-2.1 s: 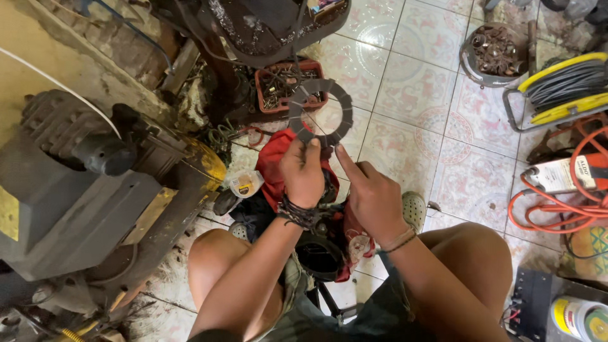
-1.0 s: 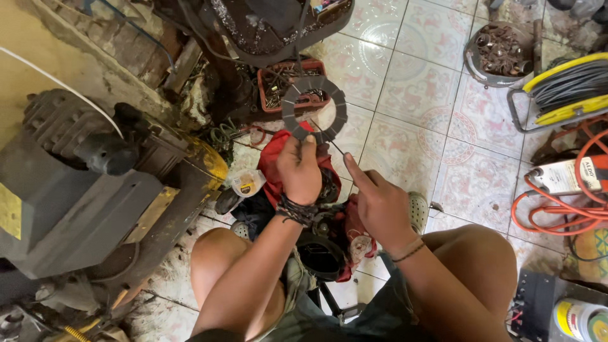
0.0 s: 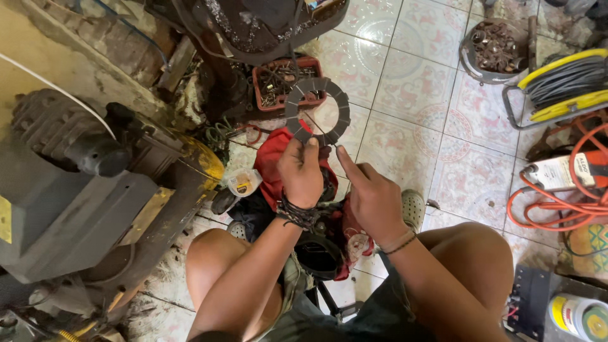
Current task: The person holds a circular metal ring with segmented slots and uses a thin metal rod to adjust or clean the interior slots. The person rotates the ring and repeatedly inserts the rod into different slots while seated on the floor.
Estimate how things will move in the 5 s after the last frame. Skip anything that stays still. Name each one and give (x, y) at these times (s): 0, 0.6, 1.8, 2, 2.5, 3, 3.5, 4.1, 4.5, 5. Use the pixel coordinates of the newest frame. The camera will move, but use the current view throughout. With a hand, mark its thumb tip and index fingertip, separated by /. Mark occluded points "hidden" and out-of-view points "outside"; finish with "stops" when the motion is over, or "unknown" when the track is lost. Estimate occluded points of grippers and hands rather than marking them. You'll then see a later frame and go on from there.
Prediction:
thin metal hacksaw blade: (331, 142) (330, 143) (335, 149) (331, 138) (339, 149) (333, 142) (338, 151) (340, 153) (339, 149) (335, 146)

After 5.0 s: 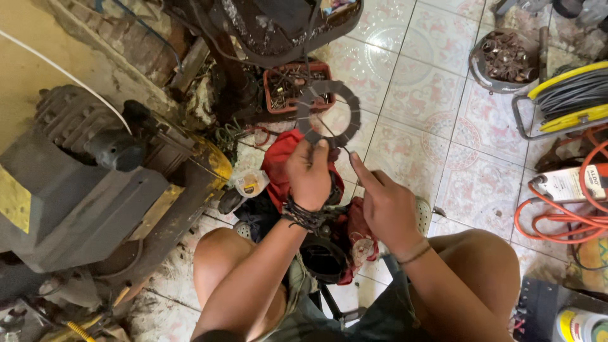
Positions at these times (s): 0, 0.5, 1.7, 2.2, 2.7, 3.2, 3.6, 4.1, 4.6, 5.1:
dark segmented clutch ring: (329, 114) (331, 117) (335, 104) (340, 107) (338, 111) (326, 105) (328, 108) (321, 107) (319, 108) (291, 90)
thin metal hacksaw blade: (346, 149) (346, 149) (370, 142) (369, 142) (364, 142) (350, 146) (347, 146) (346, 149) (347, 151) (359, 151)
left hand: (320, 142)/(327, 141) (322, 145)/(331, 148) (314, 137)/(323, 135) (319, 139)/(329, 135) (323, 145)/(332, 150) (315, 134)/(326, 137) (316, 138)/(326, 143) (309, 138)/(318, 142) (314, 138)/(321, 140) (283, 124)/(294, 127)
right hand: (373, 187)/(351, 158) (373, 186)/(351, 156) (392, 179)/(380, 150) (391, 180)/(377, 150) (386, 182)/(372, 148) (378, 186)/(357, 153) (375, 185)/(353, 153) (375, 185)/(351, 156) (376, 189)/(352, 159) (389, 190)/(368, 161)

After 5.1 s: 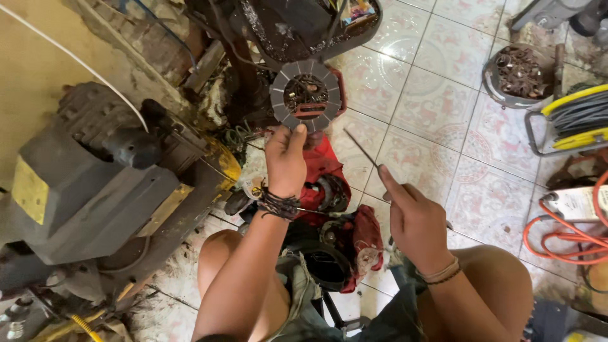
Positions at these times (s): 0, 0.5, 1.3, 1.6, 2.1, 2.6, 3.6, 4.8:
dark segmented clutch ring: (306, 96) (328, 98) (324, 102) (327, 104) (334, 109) (315, 105) (350, 112) (343, 113)
thin metal hacksaw blade: (371, 161) (366, 161) (363, 161) (362, 160) (359, 158) (363, 169) (378, 154) (367, 158)
left hand: (296, 129)/(306, 133) (316, 132)/(328, 132) (310, 137)/(320, 139) (315, 135)/(327, 139) (325, 141)/(334, 144) (306, 134)/(317, 135) (334, 144)/(346, 147) (334, 144)/(345, 149)
right hand: (400, 201)/(380, 171) (394, 197)/(374, 170) (391, 197)/(368, 170) (390, 197)/(368, 170) (385, 194)/(364, 165) (392, 204)/(370, 177) (396, 191)/(384, 162) (392, 195)/(372, 163)

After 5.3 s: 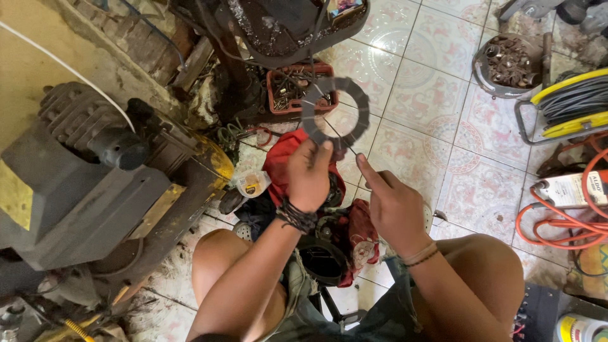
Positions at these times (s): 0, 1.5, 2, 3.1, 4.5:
dark segmented clutch ring: (335, 113) (317, 104) (318, 103) (312, 100) (311, 94)
thin metal hacksaw blade: (352, 151) (353, 156) (355, 158) (360, 161) (378, 155)
left hand: (327, 141)/(336, 149) (307, 141)/(315, 140) (306, 137)/(315, 134) (301, 132)/(313, 130) (316, 131)/(327, 134)
right hand: (380, 187)/(358, 159) (380, 189)/(357, 165) (384, 189)/(359, 167) (390, 192)/(367, 169) (391, 185)/(384, 157)

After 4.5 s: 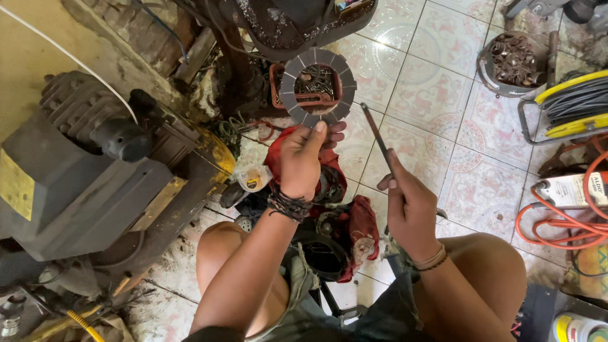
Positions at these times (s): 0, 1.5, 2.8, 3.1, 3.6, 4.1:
dark segmented clutch ring: (317, 88) (343, 104) (304, 93) (342, 105) (380, 141) (332, 117)
thin metal hacksaw blade: (384, 151) (379, 143) (387, 140) (413, 144) (425, 145) (369, 142)
left hand: (321, 126)/(332, 129) (342, 138)/(351, 145) (315, 126)/(323, 130) (347, 140)/(355, 148) (381, 174)/(383, 176) (346, 144)/(350, 142)
right hand: (396, 182)/(390, 153) (396, 178)/(386, 145) (401, 174)/(393, 142) (408, 161)/(425, 128) (413, 158)/(440, 129) (384, 177)/(376, 145)

